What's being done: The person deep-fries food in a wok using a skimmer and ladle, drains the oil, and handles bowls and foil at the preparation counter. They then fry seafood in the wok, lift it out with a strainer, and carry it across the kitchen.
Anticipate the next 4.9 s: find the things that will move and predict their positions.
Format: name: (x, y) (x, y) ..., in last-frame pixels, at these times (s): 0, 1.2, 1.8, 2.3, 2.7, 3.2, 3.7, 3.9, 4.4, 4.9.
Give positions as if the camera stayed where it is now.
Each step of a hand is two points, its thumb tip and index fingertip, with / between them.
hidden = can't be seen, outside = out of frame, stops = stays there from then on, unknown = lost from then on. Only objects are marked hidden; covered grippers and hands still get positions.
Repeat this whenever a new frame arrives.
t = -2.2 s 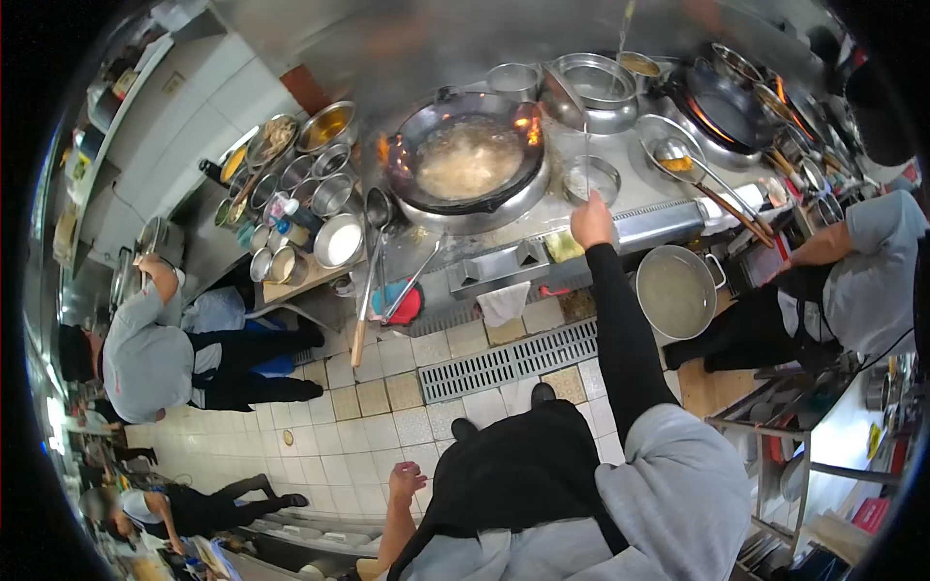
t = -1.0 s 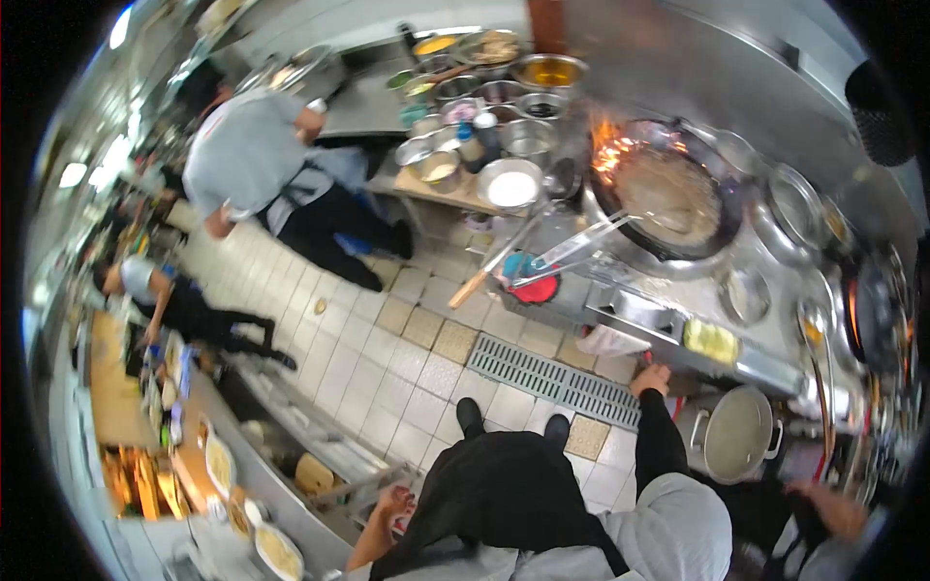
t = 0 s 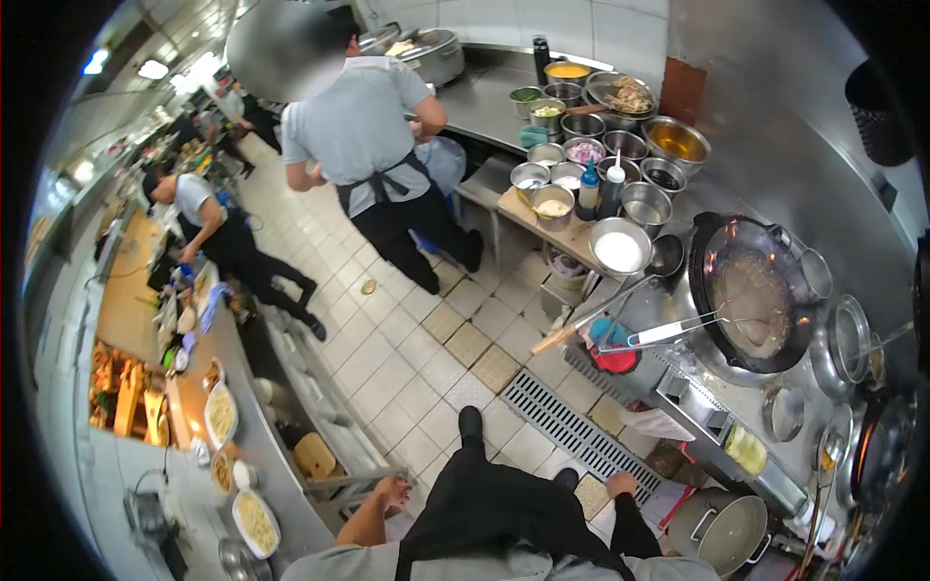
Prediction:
wooden-handled mesh strainer: (618, 96) (616, 96) (572, 83) (313, 541) (214, 564) (205, 554) (207, 578) (203, 579) outside (512, 503)
batch of fried strips: (629, 94) (609, 84) (532, 64) (317, 561) (234, 575) (241, 567) stops
left hand: (409, 486)/(410, 485) (359, 280)/(361, 284) (427, 113)/(431, 113) (393, 295)/(402, 296) (379, 329)/(384, 327) (388, 324)/(395, 321) (386, 318)/(390, 315) (383, 317)/(387, 314) (377, 319)/(382, 318) (408, 334)/(417, 337)
right hand: (611, 477)/(617, 478) (569, 94)/(569, 98) (415, 126)/(410, 143) (225, 402)/(231, 410) (194, 464)/(200, 465) (200, 480)/(206, 490) (209, 489)/(217, 502) (210, 488)/(218, 502) (235, 477)/(244, 490) (332, 402)/(343, 412)

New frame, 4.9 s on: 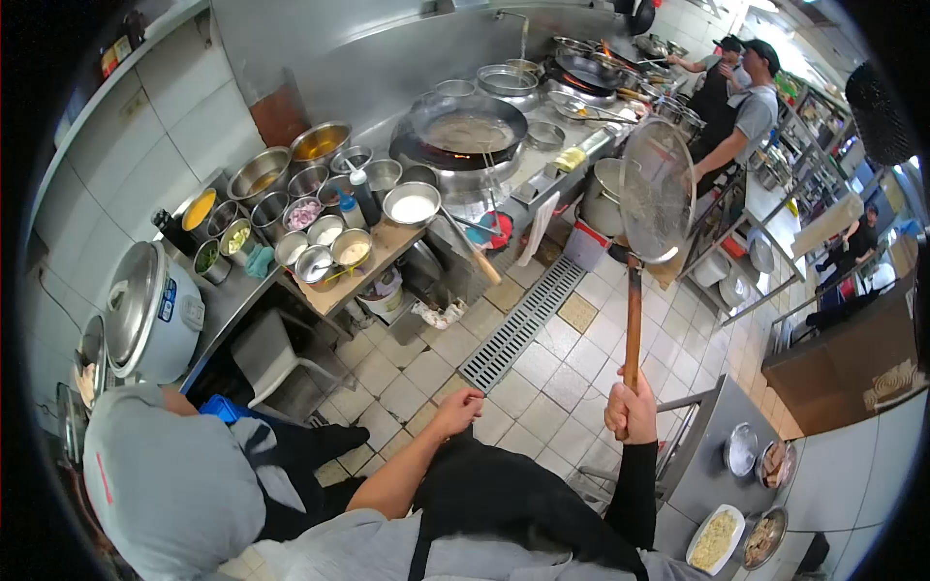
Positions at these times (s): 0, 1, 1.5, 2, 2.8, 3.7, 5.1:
metal-handled mesh skimmer: (477, 141) (477, 141) (485, 134) (497, 107) (524, 110) (485, 89) (518, 93)
wooden-handled mesh strainer: (655, 195) (435, 93) (423, 90) (436, 106) (450, 110) (438, 115) (451, 114)
left hand: (481, 402)/(481, 398) (507, 201)/(501, 188) (497, 192)/(484, 176) (537, 177)/(519, 168) (553, 176)/(536, 168) (545, 183)/(527, 175) (546, 179)/(530, 171)
right hand: (621, 383)/(622, 375) (499, 183)/(520, 170) (530, 144)/(532, 142) (553, 139)/(553, 139) (583, 128)/(582, 127) (564, 116)/(561, 115) (585, 121)/(587, 122)

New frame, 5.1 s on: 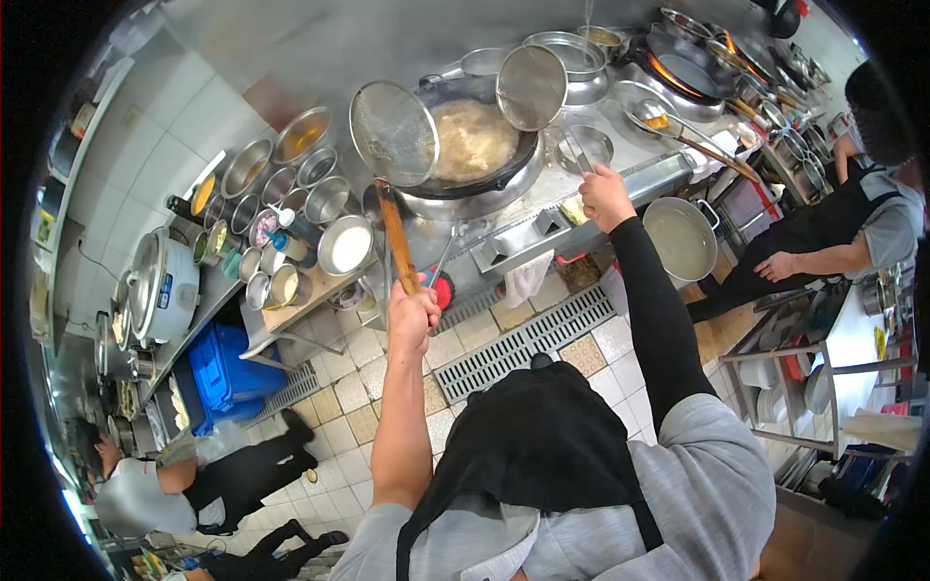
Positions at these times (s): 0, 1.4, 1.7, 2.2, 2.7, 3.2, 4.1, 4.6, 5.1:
metal-handled mesh skimmer: (533, 90) (585, 142) stops
wooden-handled mesh strainer: (394, 137) (464, 144) (471, 142) stops
white towel: (527, 279) (527, 279) (527, 279) (519, 279) (536, 316) (552, 317) (513, 256) (548, 307) (552, 294)
left hand: (428, 301)/(420, 277) (449, 286)/(421, 261) (452, 294)/(422, 272) (487, 432)/(476, 427) (519, 457)/(511, 453) (576, 380)/(575, 373) (549, 248)/(539, 241) (614, 348)/(609, 353) (633, 411)/(615, 413)
right hand: (589, 173)/(592, 176) (620, 212)/(620, 214) (625, 218)/(610, 223) (539, 272)/(540, 265) (564, 362)/(565, 362) (592, 362)/(590, 368) (672, 325)/(669, 324) (629, 331)/(636, 343) (615, 319)/(617, 334)

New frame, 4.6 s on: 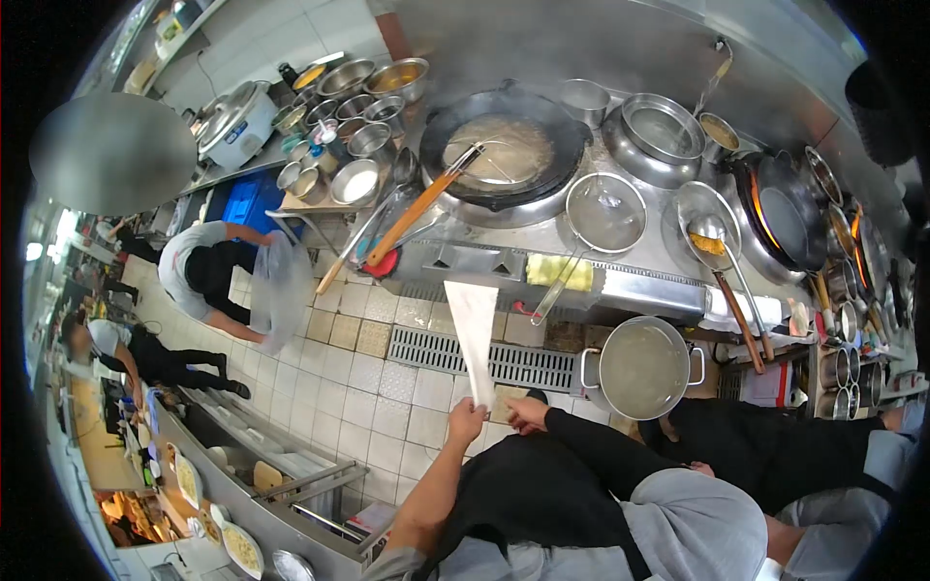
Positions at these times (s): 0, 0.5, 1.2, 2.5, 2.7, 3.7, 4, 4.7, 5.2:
white towel: (474, 334) (481, 326) (473, 302) stops
left hand: (482, 406)/(479, 407) (459, 467)/(448, 456) (448, 532)/(450, 533) (438, 517)/(434, 505) (433, 516)/(436, 509) (433, 532)/(438, 522) (438, 537)/(442, 527) (427, 527)/(429, 516) (425, 528)/(426, 517)
right hand: (508, 404)/(509, 419) (492, 382)/(491, 397) (538, 457)/(545, 457) (531, 459)/(537, 453) (533, 460)/(538, 453) (528, 459)/(533, 456) (526, 459)/(529, 455) (532, 463)/(535, 459) (525, 459)/(534, 456)

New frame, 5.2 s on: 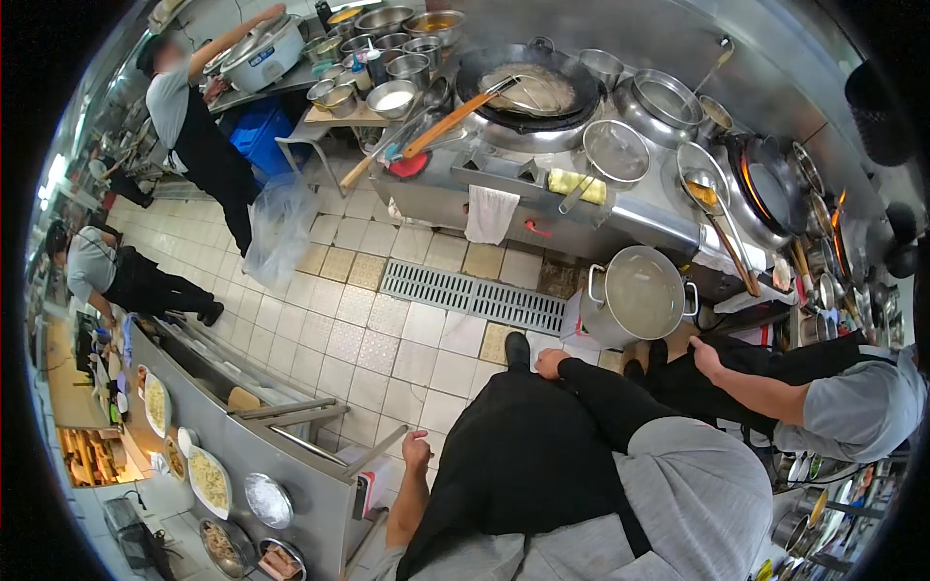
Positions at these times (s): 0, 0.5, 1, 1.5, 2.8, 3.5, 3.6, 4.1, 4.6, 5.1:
metal-handled mesh skimmer: (615, 154) (615, 154) (615, 154) (615, 154) (615, 154) (615, 154) (615, 154) (615, 154) (615, 151) (638, 96)
left hand: (423, 447)/(424, 434) (422, 450)/(424, 439) (426, 449)/(429, 439) (425, 446)/(429, 436) (437, 438)/(439, 438) (427, 430)/(432, 422) (429, 430)/(434, 422) (428, 378)/(432, 373) (419, 162)/(409, 141) (434, 137)/(427, 124)
right hand: (535, 365)/(542, 366) (536, 367)/(541, 365) (535, 366)/(540, 366) (538, 365)/(542, 365) (540, 369)/(544, 367) (546, 367)/(548, 366) (546, 366)/(548, 364) (565, 259)/(553, 271) (576, 185)/(572, 184) (572, 149)/(567, 149)

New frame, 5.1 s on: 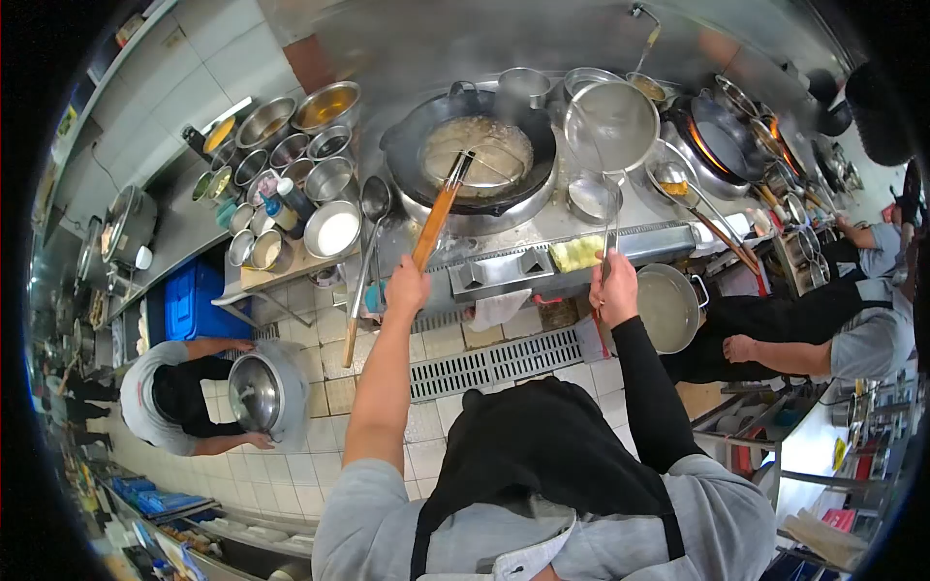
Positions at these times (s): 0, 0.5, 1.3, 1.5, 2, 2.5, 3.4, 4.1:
metal-handled mesh skimmer: (610, 131) (537, 128) (503, 159) (501, 149) (466, 97) (530, 110) (468, 161) (609, 124)
wooden-handled mesh strainer: (475, 154) (444, 124) (438, 144) (443, 149) (451, 146) (432, 112) (421, 115) (453, 119)
batch of pale seafood chunks: hidden (470, 170) (478, 176) (483, 168) (477, 149) (467, 104) (460, 107) (510, 107)
left hand: (425, 276)/(406, 262) (417, 242)/(413, 248) (482, 246)/(471, 254) (494, 238)/(486, 245) (484, 236)/(492, 230) (465, 204)/(474, 194) (451, 218)/(464, 209) (511, 210)/(526, 197)
right hand: (608, 257)/(599, 254) (572, 204)/(570, 198) (568, 221)/(565, 214) (561, 218)/(553, 211) (554, 203)/(552, 180) (581, 183)/(581, 173) (563, 222)/(551, 212) (654, 212)/(653, 200)

